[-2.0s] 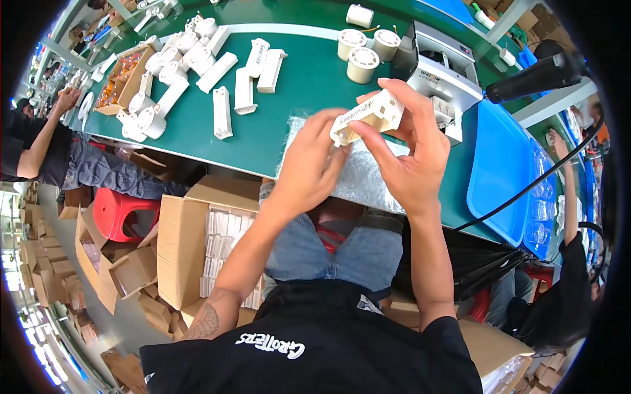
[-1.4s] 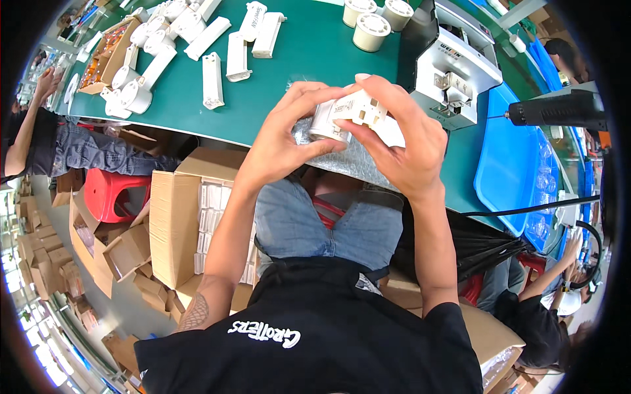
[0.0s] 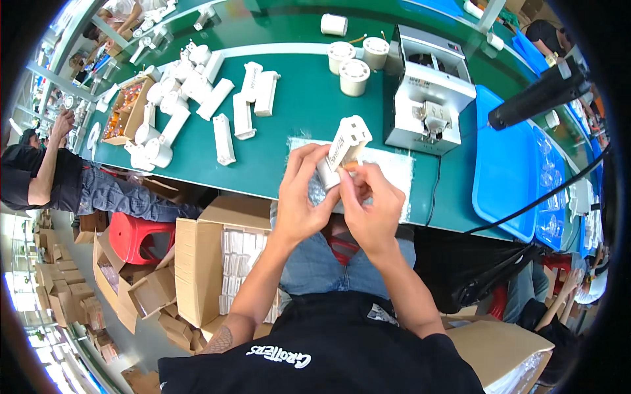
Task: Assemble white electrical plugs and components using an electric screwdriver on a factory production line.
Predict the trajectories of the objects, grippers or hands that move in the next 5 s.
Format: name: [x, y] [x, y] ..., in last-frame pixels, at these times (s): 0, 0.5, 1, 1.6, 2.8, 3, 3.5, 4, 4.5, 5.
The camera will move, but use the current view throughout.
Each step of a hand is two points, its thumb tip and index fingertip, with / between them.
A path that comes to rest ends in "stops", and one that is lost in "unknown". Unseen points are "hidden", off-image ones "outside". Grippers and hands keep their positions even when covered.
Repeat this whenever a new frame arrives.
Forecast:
white oblong plastic fan handle: [346, 144] [338, 150] [407, 143] [402, 135] [411, 138] stops
white cylindrical motor housing: [330, 172] [332, 177] [392, 169] stops
black electric screwdriver: [537, 96] [537, 96] [548, 125] [512, 104] [495, 121] [503, 126] [493, 101] [492, 123] [473, 117] [519, 99]
left hand: [336, 185]/[330, 147] [341, 194]/[330, 155] [397, 186]/[394, 144] [395, 183]/[391, 141] stops
right hand: [346, 178]/[347, 168] [519, 117]/[542, 111] [594, 138]/[556, 76] [567, 80]/[545, 38] [546, 110]/[525, 43] [570, 96]/[531, 40] [544, 56]/[532, 22] [559, 97]/[531, 31] [523, 77]/[502, 36] unknown

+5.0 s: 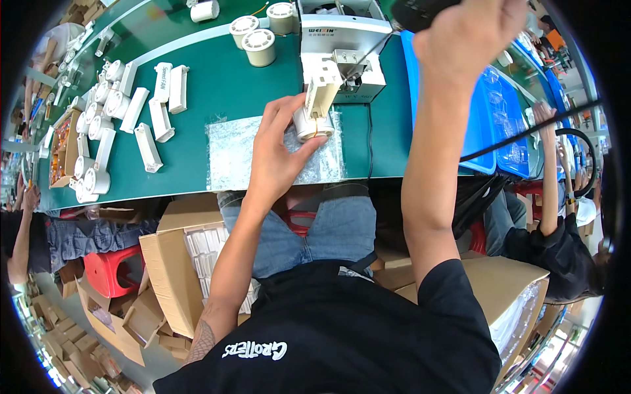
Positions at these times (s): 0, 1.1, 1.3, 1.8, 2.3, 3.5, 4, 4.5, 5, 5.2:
white oblong plastic fan handle: [321, 90] [320, 89] [324, 88] [322, 88] hidden [324, 91] [322, 97] [136, 18] [135, 49] [135, 53]
white cylindrical motor housing: [314, 124] [311, 124] [313, 123] [312, 123] hidden [315, 123] [291, 129] [133, 43] [136, 75] [132, 74]
black electric screwdriver: [422, 10] [372, 36] [373, 37] [392, 37] [385, 38] [360, 39] [545, 111] [510, 82] [490, 61] [500, 81]

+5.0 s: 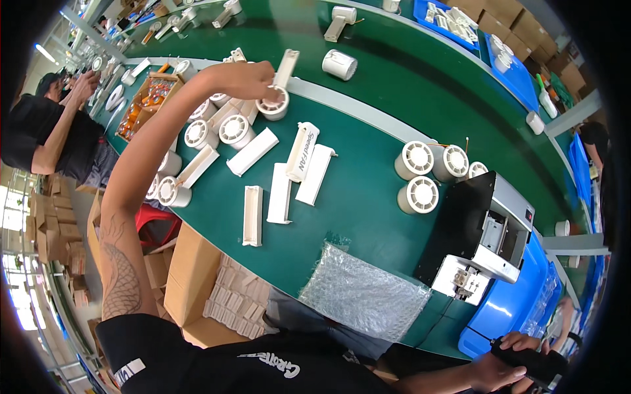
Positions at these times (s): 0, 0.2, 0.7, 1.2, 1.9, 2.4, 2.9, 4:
black electric screwdriver: [532, 361] [527, 368] [557, 310] stops
white cylindrical motor housing: [339, 64] [339, 64] [330, 36] [190, 219] [375, 289] [369, 290] [362, 288] [367, 286]
white oblong plastic fan handle: [252, 151] [252, 151] [252, 151] [263, 155] [410, 316] [408, 325] [398, 315] [400, 281]
left hand: [283, 100]/[267, 86] [293, 75]/[295, 52] [323, 56]/[337, 21] [156, 235]/[181, 200] [375, 299]/[380, 290] [367, 305]/[376, 293] [372, 315]/[389, 290] [381, 312]/[379, 284]
right hand: [525, 369]/[541, 351] [515, 379]/[541, 346] [338, 227]/[334, 215] [284, 142]/[276, 142] [408, 317]/[429, 303] [400, 329]/[426, 315] [392, 317]/[419, 298] [395, 327]/[416, 326]

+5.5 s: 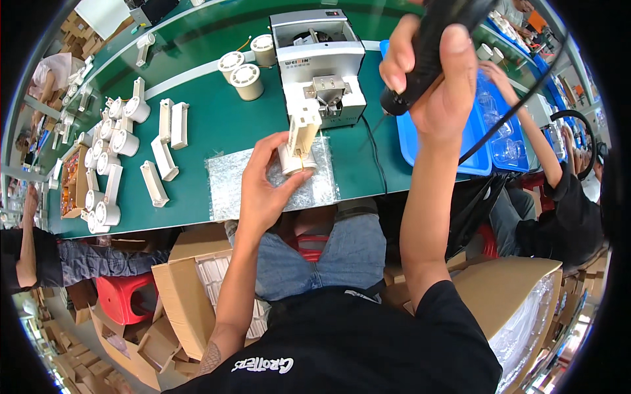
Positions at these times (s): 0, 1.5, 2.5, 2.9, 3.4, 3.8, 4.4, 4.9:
black electric screwdriver: [434, 49] [325, 67] [412, 49] [326, 73] [325, 73] [294, 90] [355, 38] [379, 65]
right hand: [465, 32]/[420, 13] outside outside outside outside [271, 15]/outside outside outside

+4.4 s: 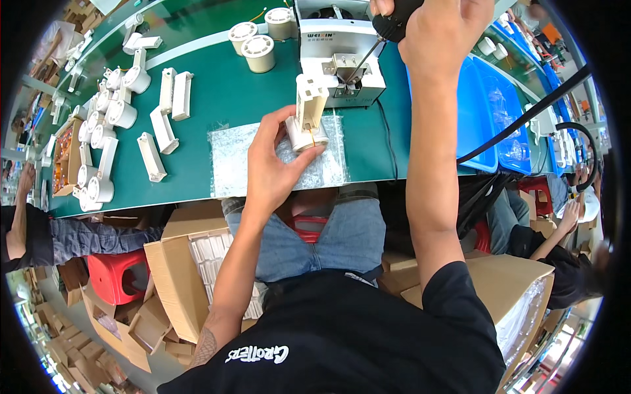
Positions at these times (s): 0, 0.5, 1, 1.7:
black electric screwdriver: [397, 18] [430, 48] [350, 43] [530, 127]
white cylindrical motor housing: [307, 135] [306, 133] [303, 131] [212, 63]
white oblong plastic fan handle: [311, 101] [314, 97] [313, 96] [206, 9]
left hand: [320, 149]/[299, 112] [321, 147]/[300, 110] [317, 148]/[296, 111] [224, 71]/[201, 44]

